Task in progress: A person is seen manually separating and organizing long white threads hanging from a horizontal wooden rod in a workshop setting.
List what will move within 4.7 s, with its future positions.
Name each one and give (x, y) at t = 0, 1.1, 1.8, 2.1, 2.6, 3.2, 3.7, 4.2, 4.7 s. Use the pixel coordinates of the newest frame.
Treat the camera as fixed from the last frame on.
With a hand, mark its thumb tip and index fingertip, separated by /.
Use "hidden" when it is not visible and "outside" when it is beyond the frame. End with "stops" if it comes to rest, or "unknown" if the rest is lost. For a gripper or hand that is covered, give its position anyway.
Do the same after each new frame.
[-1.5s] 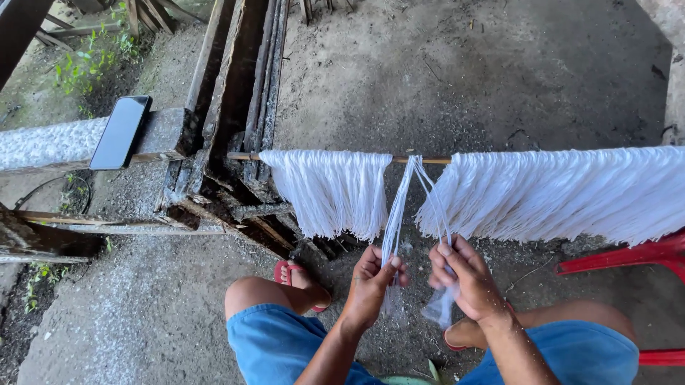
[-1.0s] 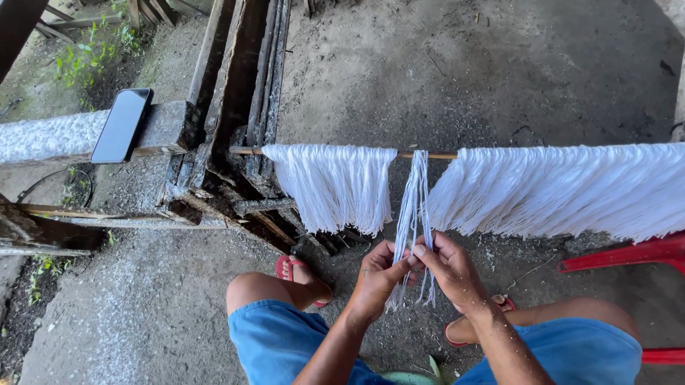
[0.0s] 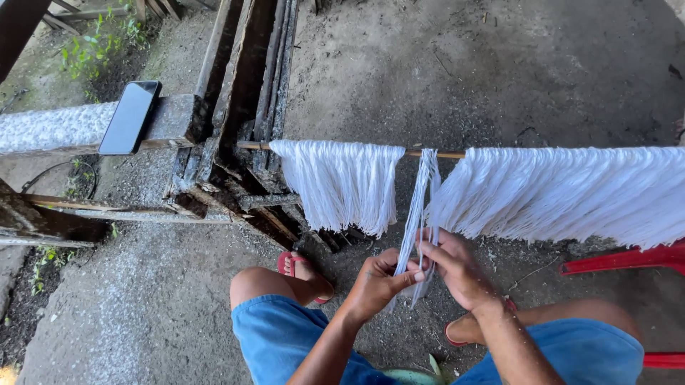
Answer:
left hand: (422, 274)/(420, 274) (420, 245)/(416, 252) (411, 273)/(408, 282) (404, 258)/(407, 254) (397, 254)/(400, 256) (398, 250)/(398, 254) (410, 228)/(416, 232) (396, 255)/(400, 258) (397, 257)/(399, 261)
right hand: (422, 248)/(414, 243) (419, 256)/(420, 229) (425, 246)/(411, 242) (423, 244)/(414, 247) (416, 250)/(415, 252) (422, 246)/(421, 249) (435, 243)/(436, 240) (425, 237)/(417, 238) (416, 252)/(413, 256)

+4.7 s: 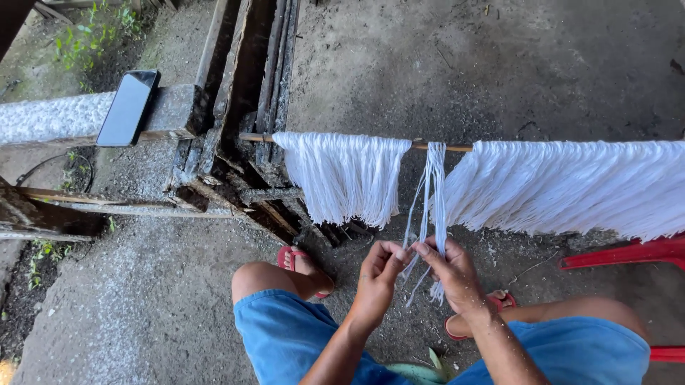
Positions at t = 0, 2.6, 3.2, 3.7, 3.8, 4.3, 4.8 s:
small bunch of white threads: hidden hidden (448, 173) (440, 177) (442, 171) (432, 207) (415, 211)
left hand: (403, 252)/(404, 256) (437, 242)/(432, 251) (442, 165)/(438, 168) (441, 168)/(434, 164) (455, 171)/(440, 171) (442, 213)/(445, 229) (427, 269)/(428, 271)
right hand: (421, 248)/(418, 251) (416, 306)/(434, 306) (421, 298)/(425, 300) (417, 297)/(421, 295) (417, 298)/(421, 297) (428, 297)/(430, 303) (438, 211)/(431, 200)

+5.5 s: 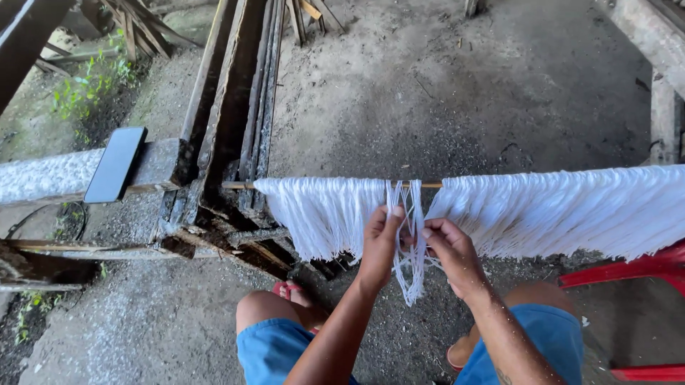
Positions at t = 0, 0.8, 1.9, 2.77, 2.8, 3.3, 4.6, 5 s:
small bunch of white threads: (408, 235) (411, 245) (406, 245) (413, 241) (412, 240) (398, 241) (393, 239) (400, 242)
left hand: (398, 211)/(404, 217) (420, 274)/(413, 269) (388, 287)/(392, 296) (377, 273)/(378, 279) (377, 276)/(378, 282) (396, 318)/(393, 327) (383, 263)/(390, 268) (404, 254)/(414, 253)
right hand: (424, 231)/(421, 230) (419, 259)/(419, 257) (433, 269)/(419, 267) (430, 255)/(424, 254) (430, 254)/(420, 250) (396, 251)/(381, 258) (453, 260)/(446, 261) (403, 328)/(397, 334)

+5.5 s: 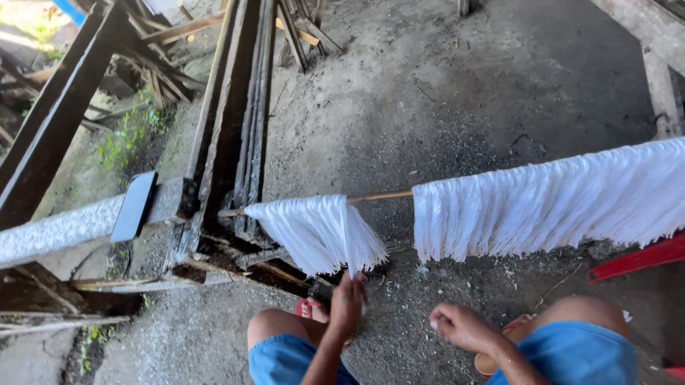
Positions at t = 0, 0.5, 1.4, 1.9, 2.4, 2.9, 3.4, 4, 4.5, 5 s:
small bunch of white threads: hidden hidden (412, 201) (413, 217) (401, 248) (412, 248) (417, 247) (411, 247) (397, 234) (396, 232)
left hand: (356, 274)/(364, 281) (407, 244)/(404, 242) (418, 198)/(409, 217) (412, 205)/(419, 210) (408, 274)/(414, 284) (428, 317)/(437, 313) (403, 280)/(410, 266) (398, 273)/(406, 278) (380, 237)/(385, 236) (401, 229)/(402, 228)
right hand: (434, 324)/(433, 327) (436, 331)/(442, 336) (425, 327)/(430, 330) (418, 330)/(423, 335) (444, 327)/(439, 329) (411, 254)/(398, 262) (418, 298)/(417, 311) (434, 260)/(426, 262) (453, 221)/(455, 219) (403, 223)/(405, 219)

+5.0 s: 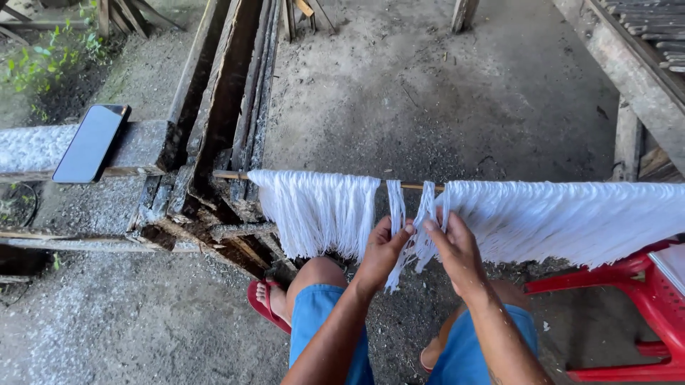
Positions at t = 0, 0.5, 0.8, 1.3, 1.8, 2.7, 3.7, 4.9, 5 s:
small bunch of white threads: (411, 227) (406, 253) (387, 253) (389, 259) (394, 254) (389, 250) (382, 242) (387, 240) (387, 237)
left hand: (417, 225)/(416, 224) (400, 267)/(414, 279) (392, 295)/(402, 302) (397, 318)/(408, 323) (402, 272)/(401, 280) (402, 289)/(402, 295) (384, 264)/(382, 274) (388, 278)/(387, 273) (383, 265)/(382, 263)
right hand: (424, 219)/(423, 215) (420, 273)/(408, 275) (424, 273)/(412, 276) (409, 291)/(395, 300) (406, 293)/(411, 297) (416, 278)/(403, 272) (425, 258)/(410, 251) (388, 240)/(387, 243) (390, 240)/(389, 243)

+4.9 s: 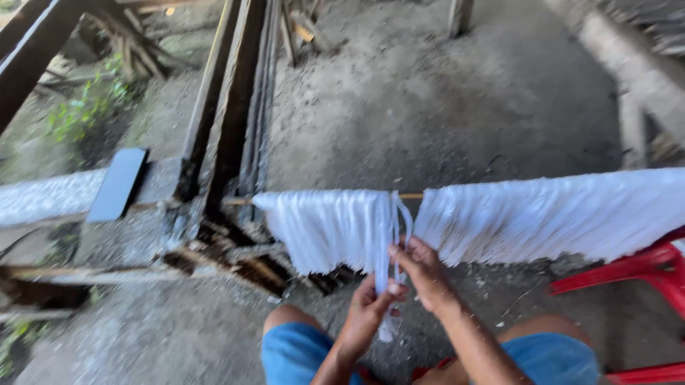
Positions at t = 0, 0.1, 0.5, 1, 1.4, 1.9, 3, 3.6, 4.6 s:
small bunch of white threads: (390, 248) (390, 245) (387, 244) (386, 233) (386, 235) (386, 234) (388, 241) (398, 241) (399, 248)
left hand: (393, 285)/(394, 281) (388, 273)/(388, 271) (375, 261)/(380, 269) (378, 257)/(388, 269) (377, 260)/(389, 271) (378, 259)/(389, 271) (375, 274)/(374, 280) (376, 284)/(375, 291) (386, 270)/(391, 270)
right hand: (390, 248)/(390, 251) (391, 248)/(392, 251) (406, 250)/(399, 257) (404, 252)/(397, 264) (404, 254)/(395, 267) (405, 256)/(396, 268) (395, 257)/(384, 270) (411, 259)/(402, 265) (391, 278)/(390, 279)

